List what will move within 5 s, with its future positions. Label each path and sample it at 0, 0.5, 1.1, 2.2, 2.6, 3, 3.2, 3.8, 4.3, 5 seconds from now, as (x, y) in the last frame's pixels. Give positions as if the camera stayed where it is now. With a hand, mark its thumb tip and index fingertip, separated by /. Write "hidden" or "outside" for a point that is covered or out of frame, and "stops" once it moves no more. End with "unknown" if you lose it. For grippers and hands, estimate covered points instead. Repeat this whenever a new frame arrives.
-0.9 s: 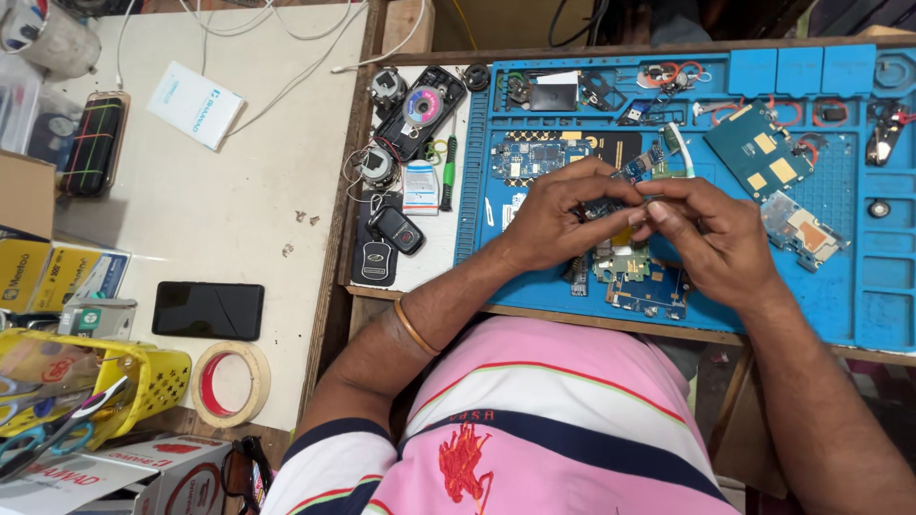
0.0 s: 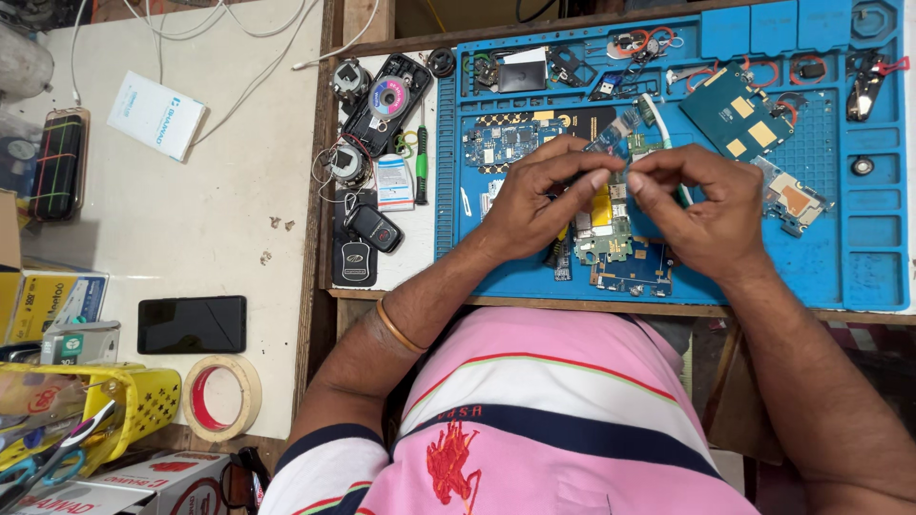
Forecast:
small blue circuit board: (607, 175) (614, 162) (622, 150) (595, 186) (593, 191) (594, 194) (595, 198) (596, 203) stops
tiny silver-white component: hidden (626, 169) (667, 159) (624, 193) (616, 199) (610, 201) (609, 200) (612, 201) (621, 203) (611, 209)
left hand: (601, 182)/(614, 166) (600, 189)/(609, 119) (593, 167)/(607, 137) (589, 151)/(607, 153) (600, 161)/(609, 163) (607, 165)/(613, 169) (609, 166)/(616, 171) (604, 166)/(619, 177) stops
right hand: (635, 178)/(638, 165) (632, 182)/(637, 170) (670, 168)/(674, 163) (629, 200)/(632, 197) (617, 210)/(627, 203) (612, 214)/(620, 207) (610, 214)/(620, 206) (615, 211)/(621, 207) (626, 209)/(632, 204) (614, 223)/(618, 213)

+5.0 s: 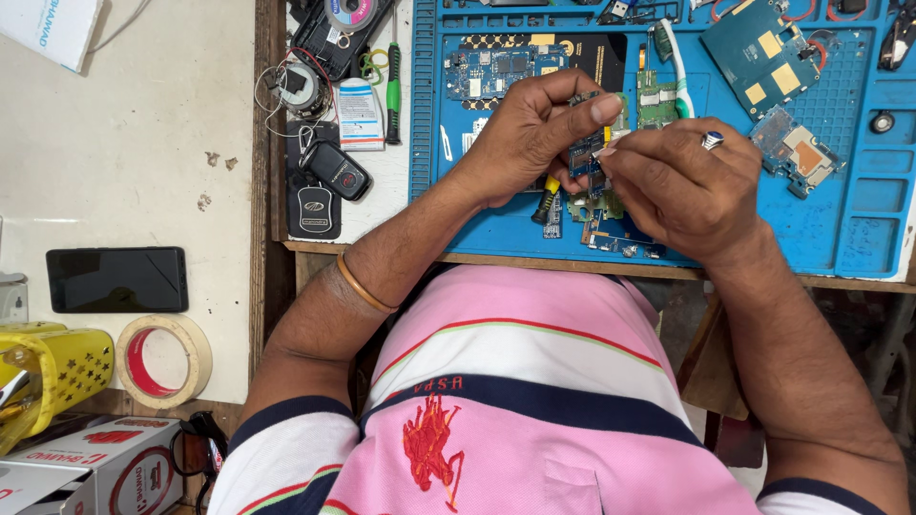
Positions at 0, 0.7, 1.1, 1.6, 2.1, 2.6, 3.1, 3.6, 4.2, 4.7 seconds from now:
small blue circuit board: (585, 150) (583, 158) (583, 156) (583, 156) (583, 151) (590, 144) (596, 112) stops
left hand: (603, 105)/(611, 117) (598, 110)/(611, 131) (596, 105)/(607, 130) (594, 105)/(607, 129) (596, 109)/(609, 123) (598, 112)/(612, 115) (602, 115)/(619, 90) (597, 114)/(606, 97) (607, 150)/(620, 92) (601, 159)/(617, 91)
right hand: (604, 169)/(610, 159) (607, 170)/(611, 152) (603, 170)/(608, 151) (599, 170)/(603, 153) (602, 166)/(606, 150) (602, 170)/(617, 145) (624, 123)/(638, 90) (612, 123)/(625, 99) (629, 108)/(638, 92) (619, 114)/(632, 98)

